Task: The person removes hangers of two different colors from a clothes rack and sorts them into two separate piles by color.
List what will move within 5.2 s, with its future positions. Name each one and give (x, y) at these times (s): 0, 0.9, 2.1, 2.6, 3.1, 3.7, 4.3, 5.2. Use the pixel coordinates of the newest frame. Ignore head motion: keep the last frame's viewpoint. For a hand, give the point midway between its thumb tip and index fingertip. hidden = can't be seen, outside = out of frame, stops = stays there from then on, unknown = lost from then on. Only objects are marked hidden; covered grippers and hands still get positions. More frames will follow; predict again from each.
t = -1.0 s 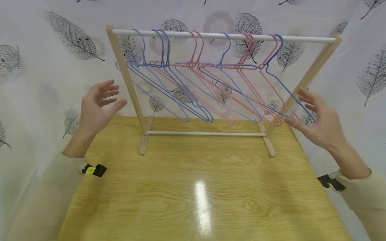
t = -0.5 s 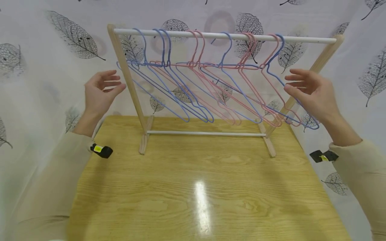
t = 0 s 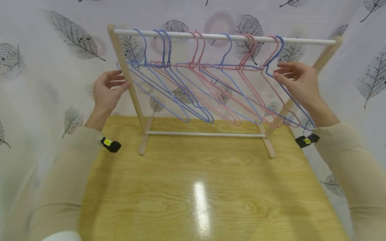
blue wire hanger with small hooks: (265, 86) (263, 85) (306, 87) (315, 107) (307, 127) (289, 147) (264, 161) (202, 173)
right hand: (275, 70) (266, 68) (317, 66) (326, 87) (319, 111) (300, 134) (270, 148) (206, 155)

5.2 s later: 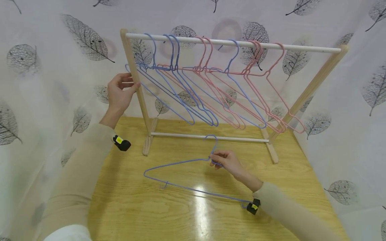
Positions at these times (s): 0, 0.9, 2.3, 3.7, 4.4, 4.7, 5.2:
blue wire hanger with small hooks: (205, 175) (166, 182) (156, 182) stops
right hand: (210, 157) (170, 163) (162, 158) (173, 87) (162, 64) (158, 65) (154, 69)

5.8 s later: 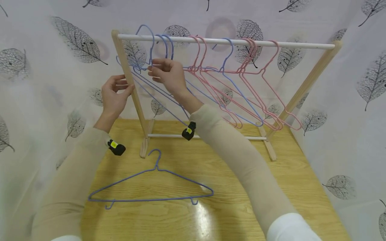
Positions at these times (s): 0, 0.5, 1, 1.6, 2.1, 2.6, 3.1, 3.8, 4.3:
thin light blue wire hanger: (152, 80) (160, 79) (173, 87) (190, 107) (199, 131) (185, 159) (169, 176) (152, 186) (155, 182)
right hand: (151, 65) (159, 62) (175, 73) (194, 94) (203, 120) (189, 146) (171, 164) (154, 175) (156, 167)

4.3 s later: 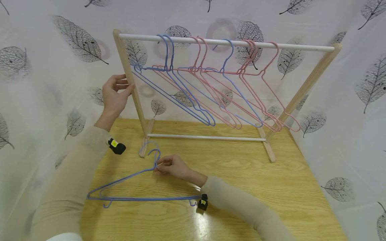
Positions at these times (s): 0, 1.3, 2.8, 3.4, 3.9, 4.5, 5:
right hand: (156, 167) (157, 152) (168, 73) (171, 68) (166, 70) (162, 69) (167, 68)

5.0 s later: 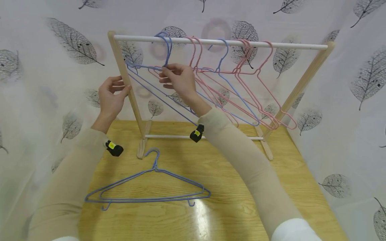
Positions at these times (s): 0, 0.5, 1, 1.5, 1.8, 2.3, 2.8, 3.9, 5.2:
blue hanger with notched shoulders: (165, 83) (171, 86) (178, 96) (192, 114) (197, 128) (197, 160) (183, 181) (151, 183) (151, 184)
right hand: (162, 68) (168, 69) (177, 82) (195, 100) (202, 114) (201, 147) (183, 168) (152, 169) (156, 147)

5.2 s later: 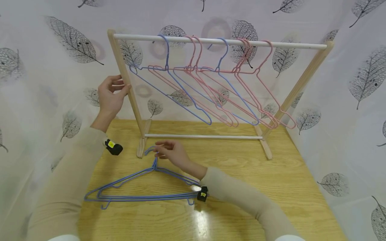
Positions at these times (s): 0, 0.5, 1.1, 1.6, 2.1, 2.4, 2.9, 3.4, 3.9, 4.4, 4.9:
blue hanger with notched shoulders: (169, 83) (169, 83) (169, 83) (169, 83) (170, 83) (168, 83) (167, 84) (169, 80) (180, 83) (197, 99) (199, 128)
right hand: (156, 146) (160, 117) (165, 78) (171, 62) (167, 65) (163, 66) (161, 66) (166, 61) (179, 63) (199, 80) (202, 113)

